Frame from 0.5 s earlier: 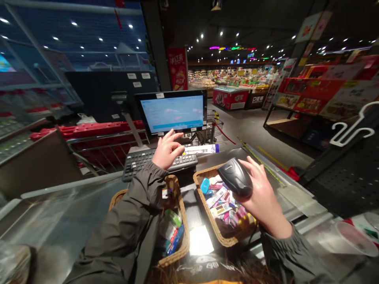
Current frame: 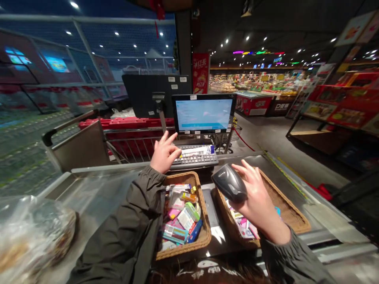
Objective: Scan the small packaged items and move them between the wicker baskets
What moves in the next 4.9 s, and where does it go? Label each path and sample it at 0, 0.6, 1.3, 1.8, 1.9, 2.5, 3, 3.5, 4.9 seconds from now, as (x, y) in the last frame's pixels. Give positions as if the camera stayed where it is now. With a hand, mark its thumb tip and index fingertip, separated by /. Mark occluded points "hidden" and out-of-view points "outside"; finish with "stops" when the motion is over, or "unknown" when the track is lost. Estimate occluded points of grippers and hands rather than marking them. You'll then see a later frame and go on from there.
black handheld barcode scanner: (229, 183) (216, 191) (209, 202) (212, 206) (219, 203) (279, 194) (278, 185) (278, 183) (232, 181)
white stick packet with purple ends: (196, 151) (186, 156) (177, 189) stops
left hand: (181, 150)/(179, 158) (169, 158)/(167, 165) (167, 199)/(163, 206) (170, 210)/(170, 208) (177, 206)/(177, 201) (234, 201)/(232, 194) (239, 199)/(239, 199) (236, 189)/(237, 187) (191, 156)/(188, 152)
right hand: (233, 194)/(228, 180) (220, 204)/(214, 189) (214, 216)/(208, 200) (218, 219)/(211, 204) (226, 217)/(218, 199) (276, 207)/(278, 191) (276, 197)/(277, 182) (275, 194)/(277, 181) (237, 194)/(230, 177)

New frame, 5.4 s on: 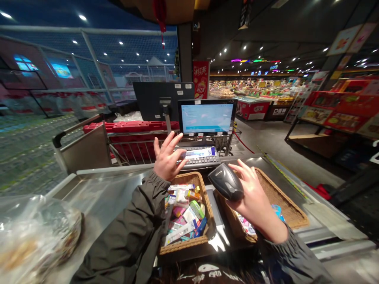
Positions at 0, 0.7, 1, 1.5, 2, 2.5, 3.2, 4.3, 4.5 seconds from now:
black handheld barcode scanner: (226, 181) (217, 188) (212, 191) (208, 195) (225, 189) (269, 185) (275, 178) (274, 174) (271, 173)
white stick packet with purple ends: (198, 154) (189, 162) (183, 175) (180, 189) (183, 187) stops
left hand: (188, 158)/(185, 155) (176, 168)/(174, 166) (171, 181)/(169, 179) (168, 210)/(168, 206) (174, 216)/(173, 202) (209, 195)/(209, 185) unknown
right hand: (231, 195)/(224, 178) (220, 203)/(215, 186) (214, 206)/(210, 188) (210, 209)/(207, 194) (227, 202)/(224, 186) (265, 197)/(268, 183) (272, 188)/(273, 177) (271, 183)/(274, 169) (267, 182)/(269, 167)

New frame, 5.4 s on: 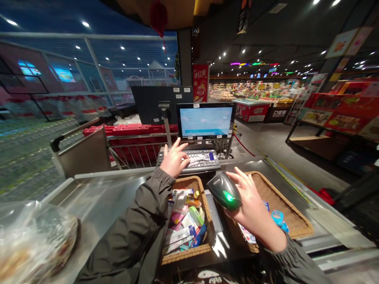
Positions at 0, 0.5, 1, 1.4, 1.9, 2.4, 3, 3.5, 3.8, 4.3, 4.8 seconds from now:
black handheld barcode scanner: (224, 190) (219, 195) (215, 202) (208, 209) (213, 206) (271, 196) (291, 193) (287, 188) (287, 189) (280, 185) (246, 180)
white stick packet with purple ends: (199, 158) (192, 165) (181, 184) (169, 197) (166, 214) stops
white stick packet with purple ends: hidden hidden hidden hidden hidden hidden hidden hidden hidden (240, 166) (211, 148)
left hand: (189, 160)/(188, 164) (182, 167)/(181, 170) (173, 183)/(173, 187) (163, 198)/(164, 202) (168, 198)/(167, 198) (215, 199)/(213, 195) (262, 211)/(253, 198) (254, 200)/(254, 199) (243, 198)/(243, 195) (227, 165)/(228, 166) (197, 152)/(197, 152)
right hand: (229, 203)/(221, 186) (224, 209)/(217, 191) (220, 216)/(214, 199) (214, 224)/(207, 207) (218, 220)/(212, 203) (269, 208)/(270, 193) (287, 203)/(289, 188) (286, 198)/(286, 186) (285, 198)/(286, 187) (278, 196)/(278, 183) (245, 191)/(244, 176)

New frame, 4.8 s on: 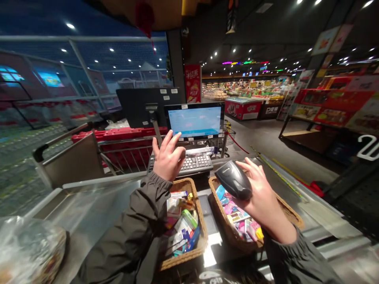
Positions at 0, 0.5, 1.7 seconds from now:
black handheld barcode scanner: (233, 181) (215, 191) (203, 196)
white stick packet with purple ends: (198, 151) (182, 152) (174, 165)
left hand: (184, 155)/(184, 155) (167, 161)/(167, 157) (160, 175)/(161, 172)
right hand: (233, 193)/(231, 177) (218, 205)/(212, 185) (206, 211)/(201, 193)

